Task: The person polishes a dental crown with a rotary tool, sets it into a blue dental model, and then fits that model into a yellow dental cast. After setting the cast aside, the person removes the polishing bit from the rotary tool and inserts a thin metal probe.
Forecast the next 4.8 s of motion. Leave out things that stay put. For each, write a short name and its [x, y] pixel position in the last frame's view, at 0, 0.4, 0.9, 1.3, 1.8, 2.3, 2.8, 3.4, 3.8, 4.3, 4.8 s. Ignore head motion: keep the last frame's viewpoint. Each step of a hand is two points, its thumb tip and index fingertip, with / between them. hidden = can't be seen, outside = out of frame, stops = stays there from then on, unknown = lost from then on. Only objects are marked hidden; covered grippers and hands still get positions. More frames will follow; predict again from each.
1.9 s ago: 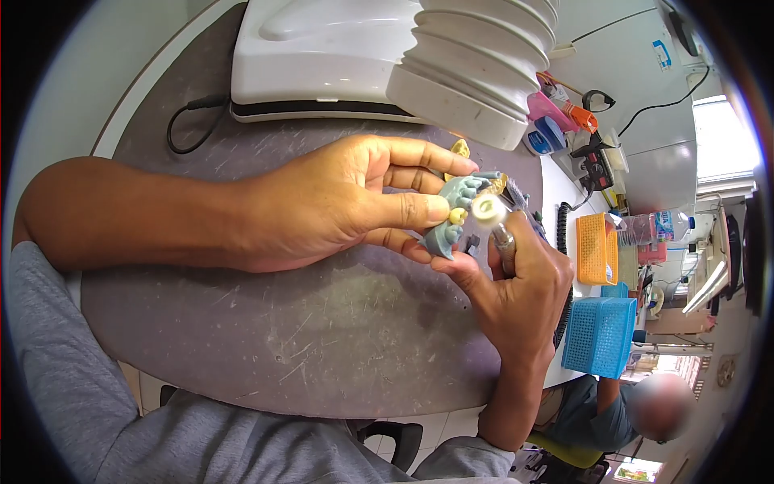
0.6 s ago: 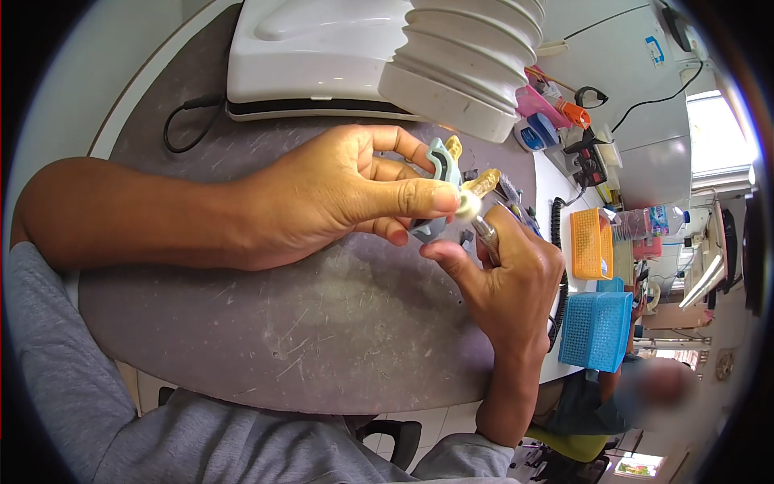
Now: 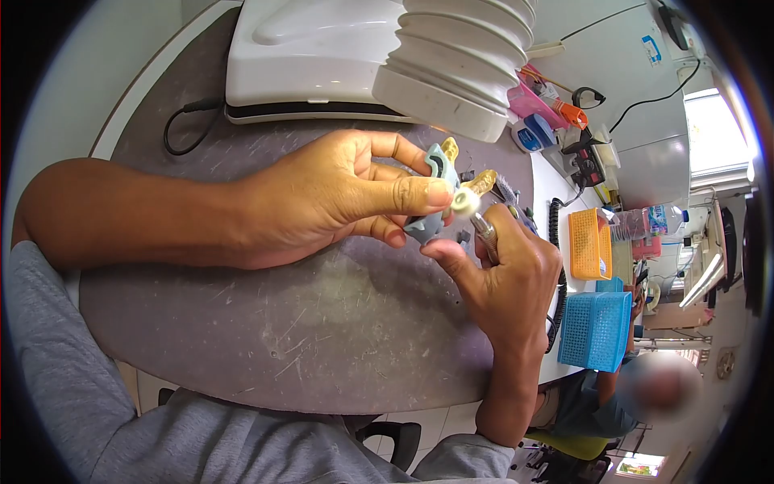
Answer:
blue dental model with crown: [435, 194] [436, 190] [430, 222] [395, 225] stops
black and silver rotary tool: [489, 240] [501, 239] [573, 232] [585, 289] [544, 387] [522, 391] [517, 378] stops
white polishing wheel bit: [464, 202] [481, 195] [584, 171] [641, 179] [626, 276] [593, 299] [571, 270] [488, 230] stops
thin metal probe bit: hidden hidden hidden hidden hidden hidden hidden hidden hidden [563, 253] [597, 299]
left hand: [443, 197]/[442, 182] [439, 193]/[444, 178] [432, 256]/[466, 190] [390, 245]/[424, 211] [504, 429]/[517, 386] [500, 429]/[492, 394] [507, 422]/[494, 394] [506, 419]/[491, 391] [507, 418]/[487, 390] [507, 424]/[498, 396] [506, 422]/[497, 394]
right hand: [415, 248]/[484, 249] [420, 244]/[489, 238] [537, 195]/[551, 232] [641, 241]/[607, 232] [607, 392]/[559, 350] [546, 407]/[519, 364] [600, 320]/[613, 268] [507, 216]/[508, 216] [501, 186]/[499, 181] [578, 239]/[581, 232] [626, 285]/[619, 270]

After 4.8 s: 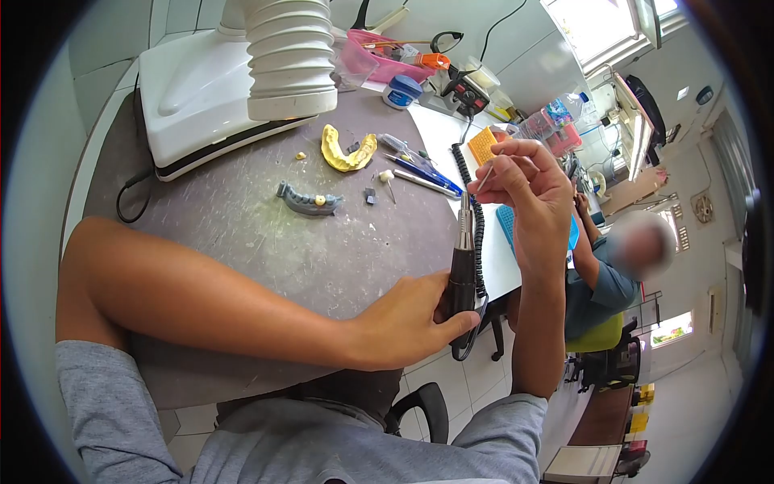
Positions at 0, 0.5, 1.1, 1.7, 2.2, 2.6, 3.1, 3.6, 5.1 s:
black and silver rotary tool: [463, 273] [465, 277] [465, 279] [468, 285] [462, 290] [447, 257] [448, 260] [444, 253] [452, 260]
thin metal probe bit: [485, 179] [474, 184] [472, 190] [491, 204] [479, 226] [419, 175] [416, 175] [421, 169] [423, 174]
left hand: [475, 316]/[459, 301] [475, 319]/[460, 304] [472, 322]/[458, 305] [469, 321]/[463, 295] [468, 320]/[466, 302] [467, 290]/[455, 285] [466, 293]/[449, 287] [465, 289]/[452, 279] [473, 291]/[465, 285]
right hand: [500, 155]/[493, 150] [483, 152]/[478, 151] [475, 173]/[466, 171] [493, 204]/[484, 196] [486, 227]/[479, 224] [423, 161]/[413, 177] [420, 160]/[409, 179] [421, 248]/[443, 240] [450, 195]/[435, 204]

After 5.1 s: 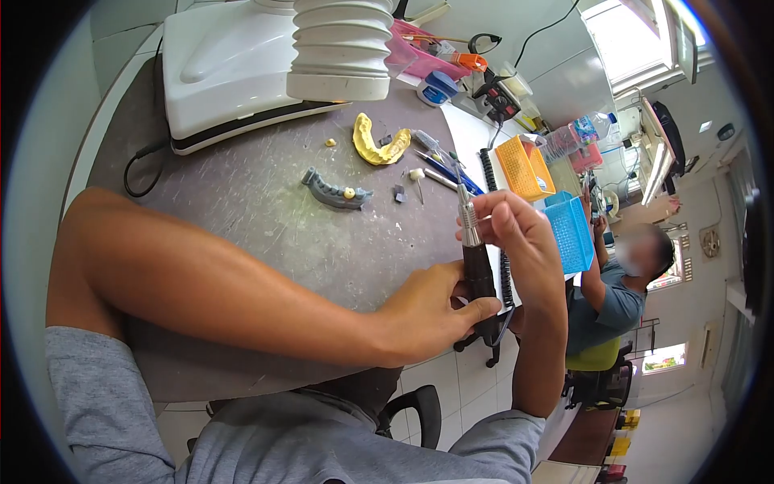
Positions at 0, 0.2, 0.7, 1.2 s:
right hand: [488, 204]/[469, 210] [489, 163]/[463, 182] [455, 160]/[445, 178] [450, 157]/[442, 176]

